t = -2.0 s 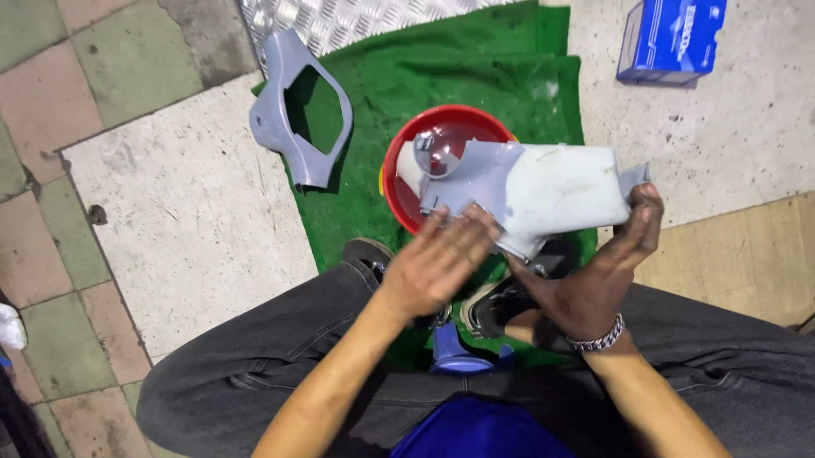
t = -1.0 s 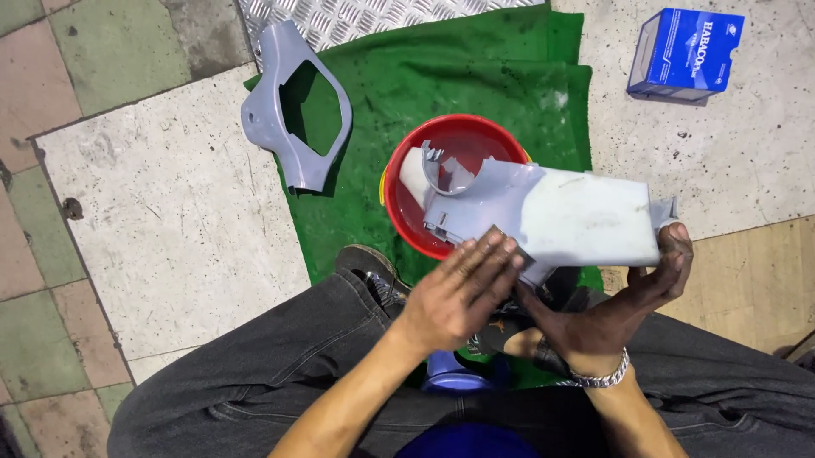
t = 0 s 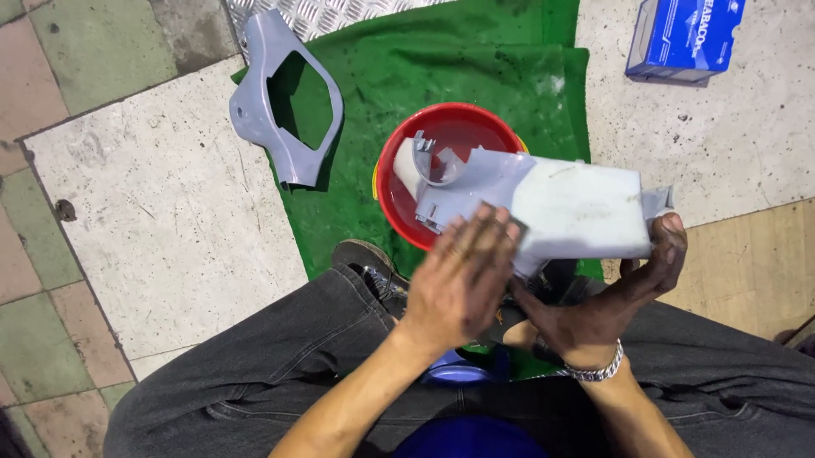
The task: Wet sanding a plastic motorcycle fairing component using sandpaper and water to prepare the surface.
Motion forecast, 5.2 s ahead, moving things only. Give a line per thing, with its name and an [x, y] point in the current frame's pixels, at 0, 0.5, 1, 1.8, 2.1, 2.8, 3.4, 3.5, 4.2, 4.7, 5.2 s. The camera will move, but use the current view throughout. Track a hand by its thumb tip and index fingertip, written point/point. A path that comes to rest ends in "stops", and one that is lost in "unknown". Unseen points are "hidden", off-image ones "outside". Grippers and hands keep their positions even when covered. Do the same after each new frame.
small dark sandpaper piece: [507, 223] [495, 216] [491, 210] [490, 212] [503, 225] [479, 211] [495, 223] [470, 211] [481, 221] stops
left hand: [508, 263]/[516, 228] [500, 252]/[506, 217] [493, 248]/[500, 209] [485, 249]/[498, 207] [505, 263]/[515, 226] [485, 245]/[496, 207] [499, 261]/[511, 222] [483, 239]/[493, 206] [496, 249]/[510, 222] [495, 253]/[507, 223] [486, 265]/[493, 232]
right hand: [511, 271]/[655, 232] [508, 265]/[652, 236] [503, 262]/[645, 239] stops

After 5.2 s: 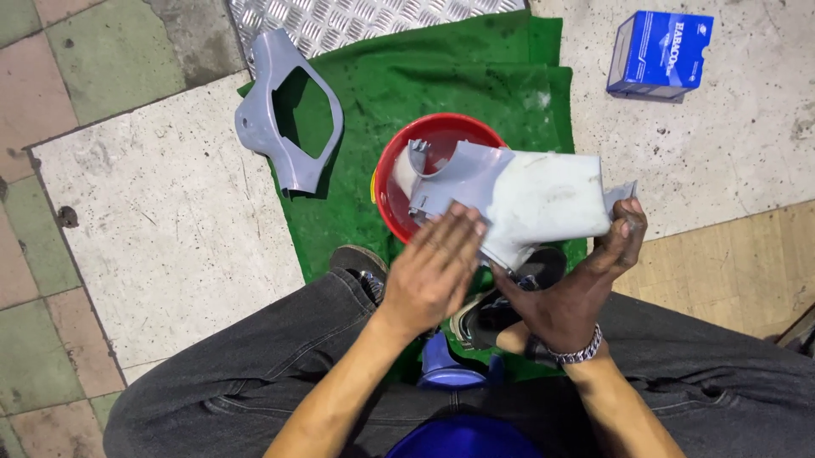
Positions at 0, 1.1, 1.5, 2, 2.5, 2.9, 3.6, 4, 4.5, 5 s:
small dark sandpaper piece: [469, 220] [446, 210] [471, 223] [458, 212] [434, 195] [473, 218] [435, 196] [451, 206] [450, 202] [477, 219]
left hand: [477, 257]/[483, 224] [453, 239]/[457, 210] [477, 258]/[486, 229] [467, 252]/[474, 221] [449, 224]/[450, 193] [479, 256]/[488, 223] [443, 220]/[448, 195] [458, 237]/[462, 207] [449, 229]/[457, 199] [478, 253]/[488, 227]

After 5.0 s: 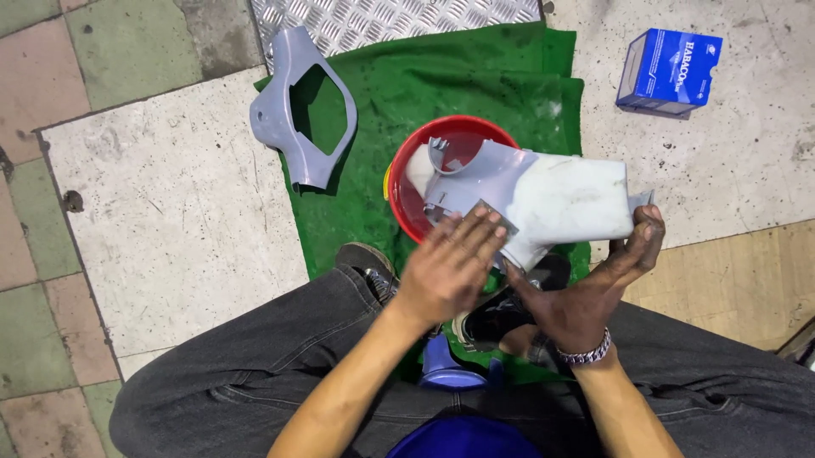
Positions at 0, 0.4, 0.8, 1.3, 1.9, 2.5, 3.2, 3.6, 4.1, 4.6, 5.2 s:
small dark sandpaper piece: [490, 221] [479, 215] [401, 190] [403, 187] [406, 184] [459, 209] [461, 200] [490, 219] [464, 199] [477, 214] [487, 222]
left hand: [490, 256]/[502, 230] [474, 241]/[486, 219] [400, 194]/[395, 177] [433, 194]/[431, 198] [395, 197]/[396, 160] [474, 233]/[482, 206] [465, 214]/[471, 193] [513, 255]/[513, 236] [475, 221]/[476, 196] [492, 236]/[494, 226] [503, 249]/[505, 234]
right hand: [503, 252]/[639, 226] [500, 255]/[636, 228] [499, 253]/[640, 231] [514, 255]/[663, 244] [504, 258]/[640, 248] [497, 260]/[625, 242] [499, 267]/[626, 237] [513, 266]/[638, 236] [502, 265]/[626, 232] [509, 254]/[641, 215] [517, 252]/[640, 215]

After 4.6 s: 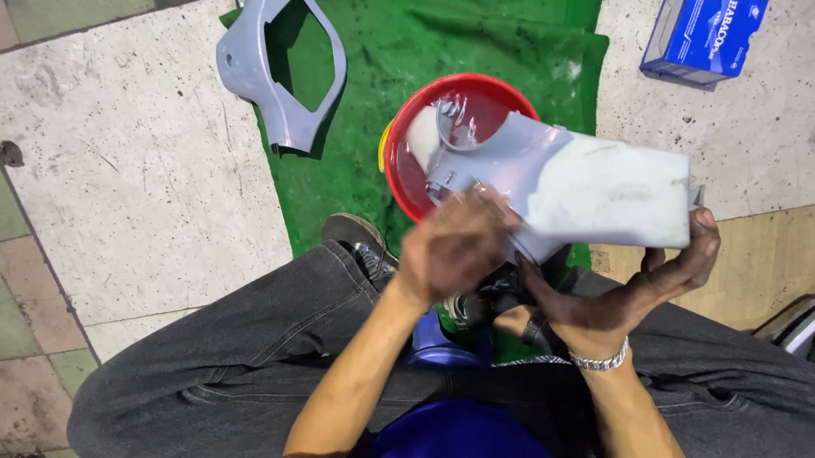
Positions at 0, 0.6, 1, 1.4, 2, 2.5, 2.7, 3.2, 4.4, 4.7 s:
small dark sandpaper piece: [490, 204] [503, 216] [474, 182] [482, 180] [478, 182] [499, 196] [521, 217] [493, 183] [534, 222] [537, 224]
left hand: [506, 230]/[509, 219] [519, 247]/[525, 232] [482, 199]/[490, 181] [491, 204]/[497, 176] [484, 206]/[488, 179] [500, 221]/[519, 202] [524, 250]/[534, 226] [488, 199]/[498, 179] [533, 257]/[540, 215] [523, 246]/[531, 207]

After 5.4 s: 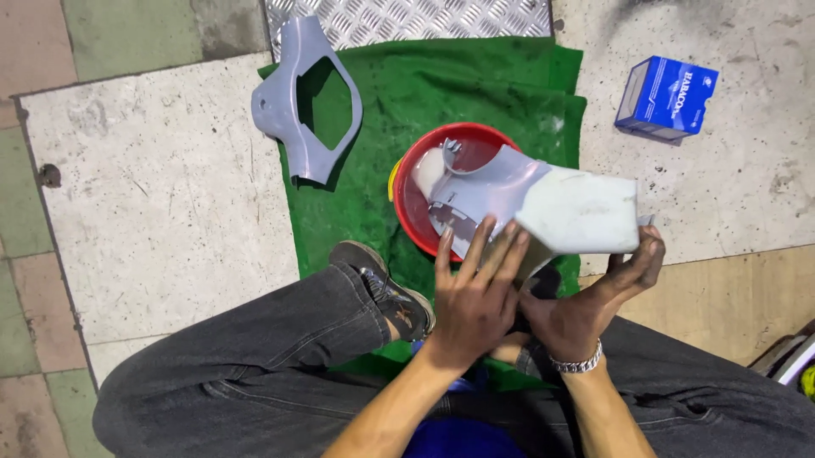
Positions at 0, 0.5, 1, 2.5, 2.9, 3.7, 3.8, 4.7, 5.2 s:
small dark sandpaper piece: [528, 251] [520, 233] [530, 229] [518, 226] [521, 229] [512, 215] [517, 242] [498, 222] [511, 251]
left hand: [511, 278]/[524, 233] [523, 248]/[517, 216] [524, 254]/[524, 214] [516, 250]/[522, 218] [519, 251]/[526, 217] [513, 236]/[515, 203] [519, 264]/[519, 229] [500, 246]/[503, 212] [491, 272]/[515, 238]
right hand: [517, 268]/[646, 239] [510, 269]/[641, 241] [507, 257]/[640, 253] [501, 259]/[638, 253] [500, 260]/[638, 253] [491, 259]/[636, 251] [497, 255]/[633, 250] [489, 263]/[639, 254] [486, 260]/[639, 254]

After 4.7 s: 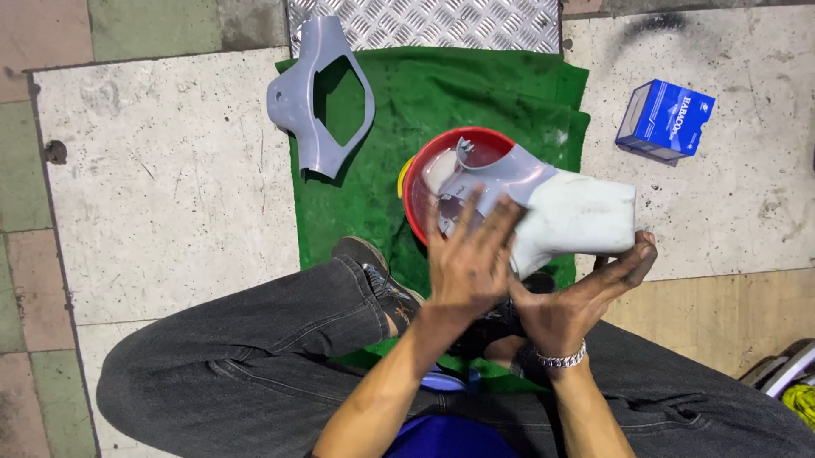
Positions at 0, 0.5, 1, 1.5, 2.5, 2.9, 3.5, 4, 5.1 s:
small dark sandpaper piece: [512, 212] [523, 241] [528, 247] [486, 207] [500, 220] [487, 191] [500, 209] [488, 204] [505, 207]
left hand: [514, 235]/[517, 204] [503, 261]/[528, 229] [512, 260]/[536, 235] [493, 231]/[501, 203] [490, 249]/[514, 227] [481, 222]/[499, 201] [497, 241]/[510, 213] [483, 225]/[490, 194] [504, 236]/[517, 206]

